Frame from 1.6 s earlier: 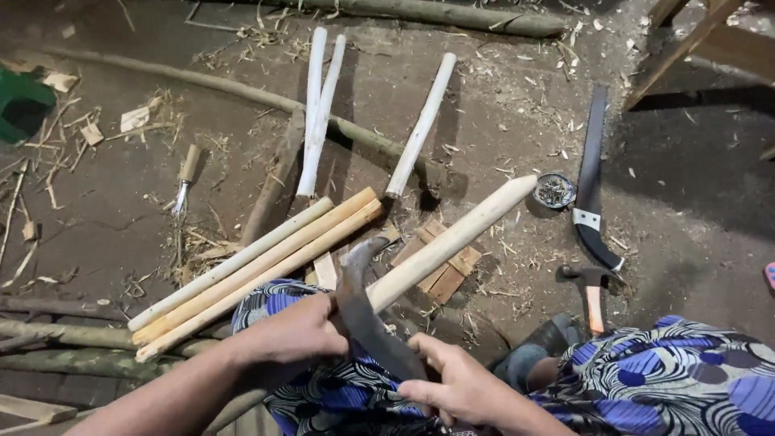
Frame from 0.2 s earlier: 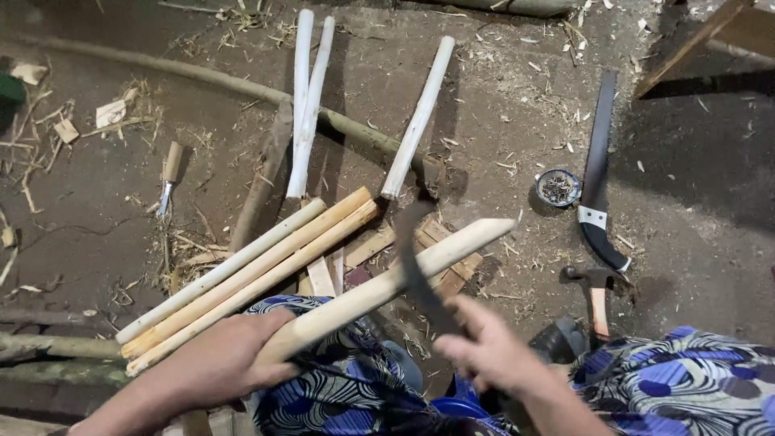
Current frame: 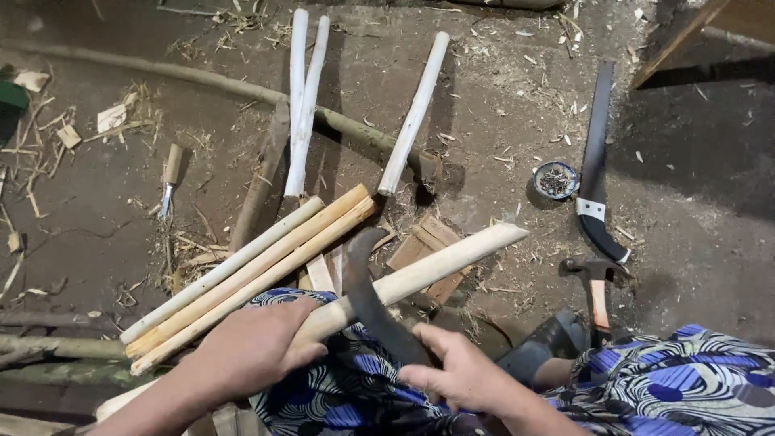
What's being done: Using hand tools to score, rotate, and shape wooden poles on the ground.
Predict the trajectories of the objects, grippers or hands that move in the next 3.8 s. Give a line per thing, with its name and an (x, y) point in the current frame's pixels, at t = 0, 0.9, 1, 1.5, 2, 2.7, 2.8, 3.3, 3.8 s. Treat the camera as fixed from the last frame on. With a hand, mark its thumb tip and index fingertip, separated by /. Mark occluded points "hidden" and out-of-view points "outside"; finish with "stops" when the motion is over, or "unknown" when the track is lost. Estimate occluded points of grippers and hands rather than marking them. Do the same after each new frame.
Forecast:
curved billhook knife: (406, 348) (462, 322) (462, 322) (465, 316) (434, 333) (544, 267) (536, 277) (484, 288) (539, 265)
peeled pole with slanted tip: (327, 320) (338, 318) (334, 318) (334, 324) (343, 304) (314, 309) (305, 302) (319, 302) (299, 312)
left hand: (315, 352)/(306, 326) (329, 347)/(314, 327) (329, 344)/(316, 323) (333, 348)/(319, 331) (339, 324)/(319, 291) (315, 329)/(297, 301) (309, 320)/(286, 294) (328, 321)/(306, 298) (304, 332)/(281, 309)
right hand: (411, 369)/(406, 343) (457, 345)/(453, 316) (455, 345)/(452, 325) (460, 340)/(460, 328) (433, 358)/(428, 336) (532, 277)/(529, 271) (525, 288)/(516, 278) (476, 306)/(468, 289) (527, 272)/(527, 274)

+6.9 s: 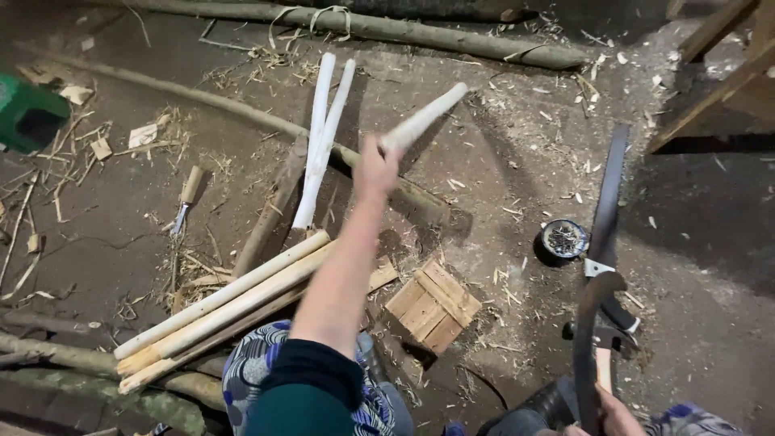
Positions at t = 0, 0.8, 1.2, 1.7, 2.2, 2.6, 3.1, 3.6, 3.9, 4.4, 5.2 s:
curved billhook knife: (586, 381) (553, 402) (493, 379) (368, 353) (420, 322) (470, 311) (398, 345) (399, 340) (421, 320) (398, 339) (375, 357)
peeled pole with rough end: (419, 121) (327, 263) (363, 279) (367, 314) (360, 313) (347, 308) (345, 302) (342, 303) (342, 303) (346, 307) (342, 315)
left hand: (393, 151)/(386, 152) (224, 238)/(216, 233) (295, 280)/(276, 269) (311, 356)/(287, 314) (312, 353)/(292, 306) (297, 340)/(283, 299) (291, 316)/(264, 292) (281, 318)/(253, 292) (278, 321)/(248, 292) (284, 330)/(252, 298) (289, 339)/(260, 311)
right hand: (569, 431)/(574, 383) (539, 429)/(531, 375) (482, 399)/(476, 351) (370, 369)/(376, 296) (412, 326)/(411, 271) (452, 309)/(455, 238) (386, 364)/(387, 351) (396, 355)/(383, 348) (406, 333)/(404, 335) (395, 368)/(380, 353) (364, 364)/(385, 311)

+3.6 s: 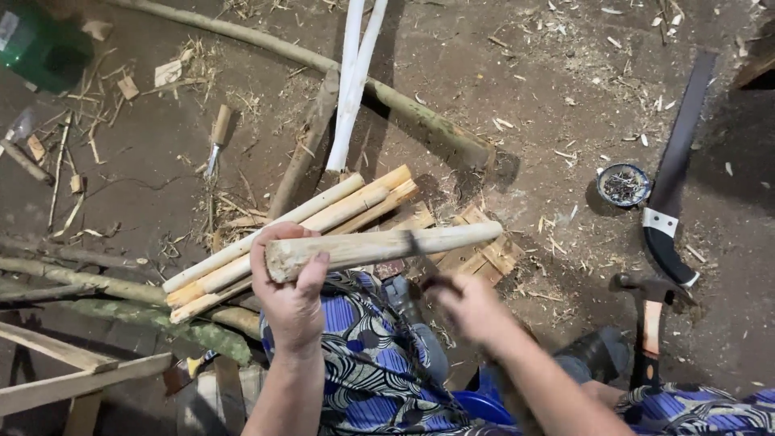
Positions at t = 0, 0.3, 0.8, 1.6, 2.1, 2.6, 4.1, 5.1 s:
curved billhook knife: (438, 285) (461, 265) (439, 283) (418, 299) (437, 283) (451, 265) (467, 262) (449, 274)
left hand: (323, 257)/(294, 231) (320, 261)/(288, 231) (327, 269)/(293, 237) (333, 279)/(302, 250) (339, 276)/(302, 252) (328, 253)/(291, 243) (341, 257)/(296, 226) (357, 269)/(307, 213)
right hand: (436, 299)/(421, 291) (445, 277)/(443, 280) (435, 311)/(419, 296) (409, 305)/(426, 254) (417, 290)/(419, 243) (439, 268)/(449, 229) (441, 258)/(442, 221) (427, 281)/(427, 234)

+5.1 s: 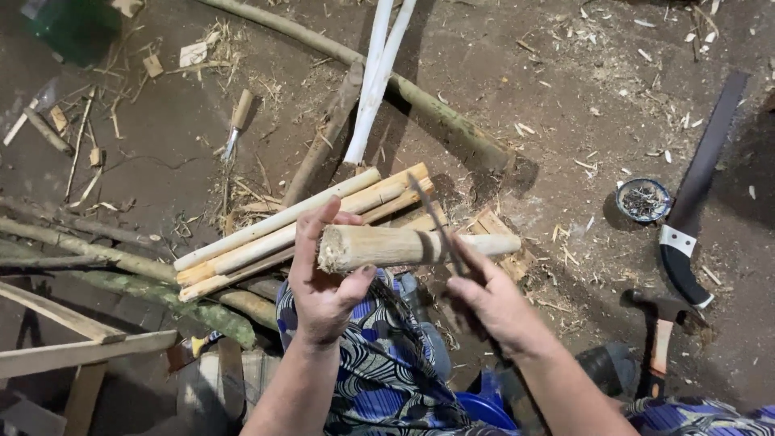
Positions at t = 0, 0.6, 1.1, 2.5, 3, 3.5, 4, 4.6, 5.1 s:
curved billhook knife: (466, 276) (471, 274) (425, 296) (431, 298) (429, 292) (433, 288) (440, 277) (482, 265) (464, 272)
peeled pole with rough end: (419, 247) (411, 244) (415, 250) (391, 234) (391, 231) (390, 239) (371, 237) (364, 233) (387, 234)
left hand: (380, 262)/(336, 201) (377, 261)/(327, 217) (397, 268)/(322, 238) (332, 265)/(315, 228) (337, 258)/(309, 217) (337, 263)/(310, 220) (339, 228)/(305, 213) (346, 237)/(301, 216) (358, 262)/(325, 223)
right hand: (445, 281)/(447, 234) (452, 275)/(455, 230) (408, 315)/(420, 237) (435, 315)/(425, 299) (432, 310)/(422, 296) (440, 305)/(426, 290) (434, 296)/(427, 289) (466, 280)/(462, 280) (458, 282)/(452, 279)

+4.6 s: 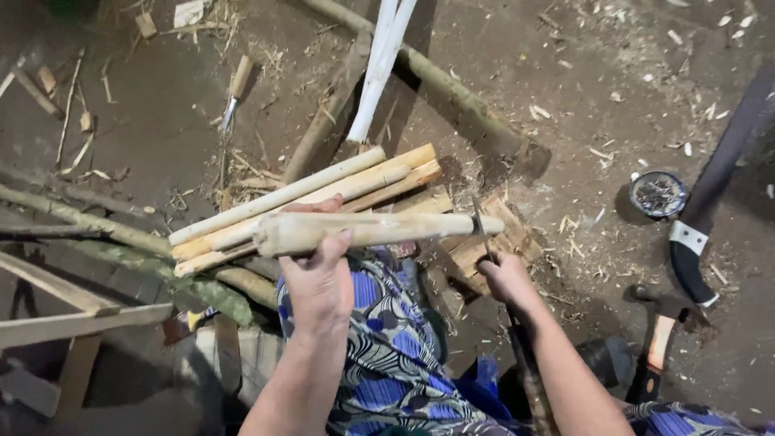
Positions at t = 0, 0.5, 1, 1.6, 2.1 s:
curved billhook knife: (494, 259) (477, 267) (477, 268) (515, 268) (513, 263)
peeled pole with rough end: (379, 229) (405, 234) (411, 240) (417, 240) (406, 236)
left hand: (359, 233)/(311, 207) (373, 263)/(338, 219) (367, 255)/(340, 225) (380, 259)/(356, 218) (371, 255)/(343, 221)
right hand: (477, 275)/(472, 273) (470, 278)/(463, 274) (467, 281)/(459, 272) (495, 276)/(494, 279) (496, 269)/(489, 269)

